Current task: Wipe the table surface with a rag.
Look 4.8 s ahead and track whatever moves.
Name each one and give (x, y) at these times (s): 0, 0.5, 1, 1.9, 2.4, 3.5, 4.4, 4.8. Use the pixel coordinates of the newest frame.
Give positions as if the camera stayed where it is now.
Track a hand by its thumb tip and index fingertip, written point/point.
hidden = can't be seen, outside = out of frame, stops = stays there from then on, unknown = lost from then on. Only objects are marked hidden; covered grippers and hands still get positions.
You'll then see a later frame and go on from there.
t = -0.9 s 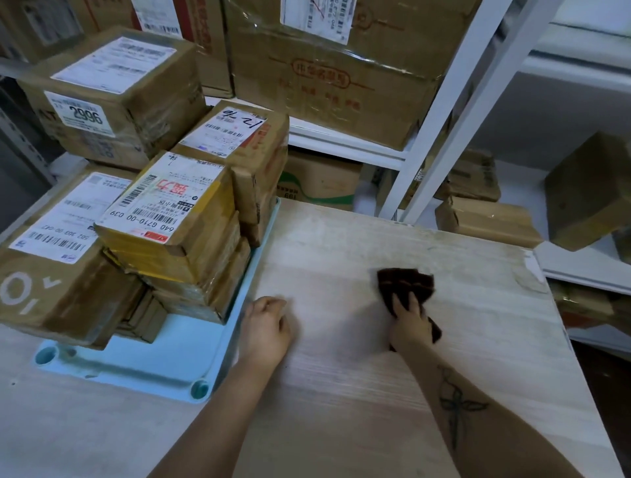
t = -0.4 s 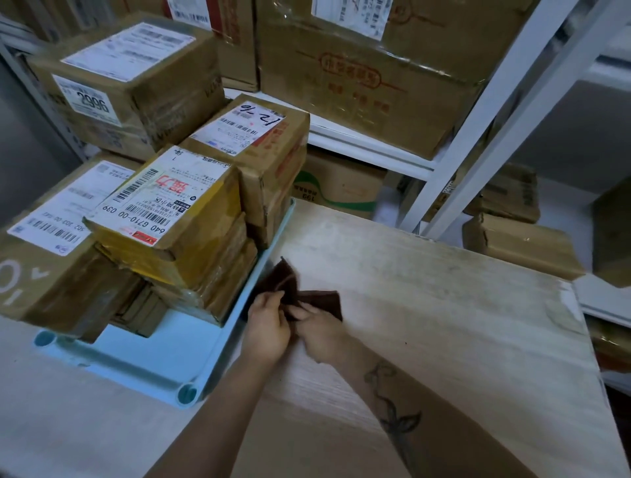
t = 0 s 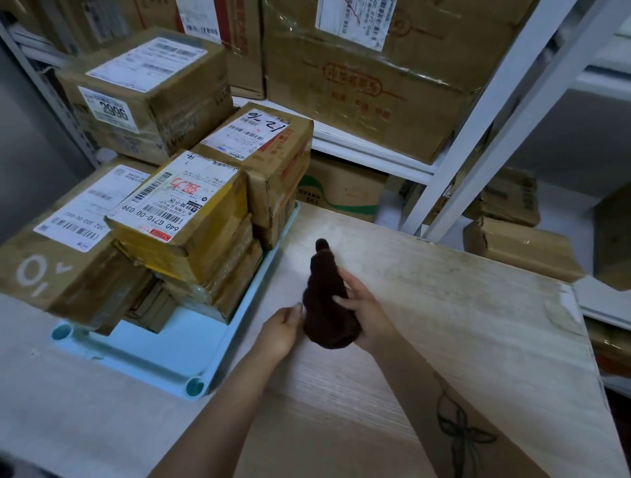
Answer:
dark brown rag: (327, 301) (332, 314) (334, 325) (340, 331) (351, 313) (353, 255) (335, 328) (330, 327)
left hand: (305, 301)/(306, 309) (318, 291)/(330, 288) (325, 267)/(334, 267) (357, 251)/(363, 255) (305, 269)/(318, 270) (328, 214)/(332, 211) (300, 313)/(299, 310) (302, 338)/(294, 293)
right hand: (331, 304)/(328, 270) (340, 309)/(335, 289) (342, 275)/(373, 246) (372, 273)/(378, 268) (399, 229)/(394, 221) (403, 245)/(409, 241) (387, 346)/(381, 333) (372, 356)/(369, 341)

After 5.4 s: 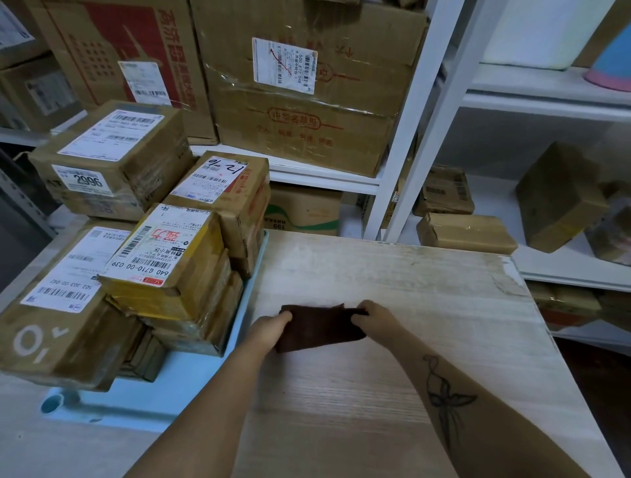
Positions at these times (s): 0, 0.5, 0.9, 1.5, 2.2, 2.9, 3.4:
dark brown rag: (318, 327) (317, 352) (287, 365) (198, 381) (204, 390) (195, 385) (195, 388)
left hand: (291, 313)/(285, 326) (297, 344)/(292, 346) (267, 363)/(263, 346) (166, 387)/(154, 372) (165, 423)/(168, 386) (203, 403)/(191, 368) (191, 405)/(188, 372)
right hand: (351, 315)/(355, 316) (341, 337)/(350, 345) (304, 364)/(317, 373) (225, 372)/(226, 354) (232, 364)/(264, 342) (214, 374)/(238, 371) (214, 374)/(243, 368)

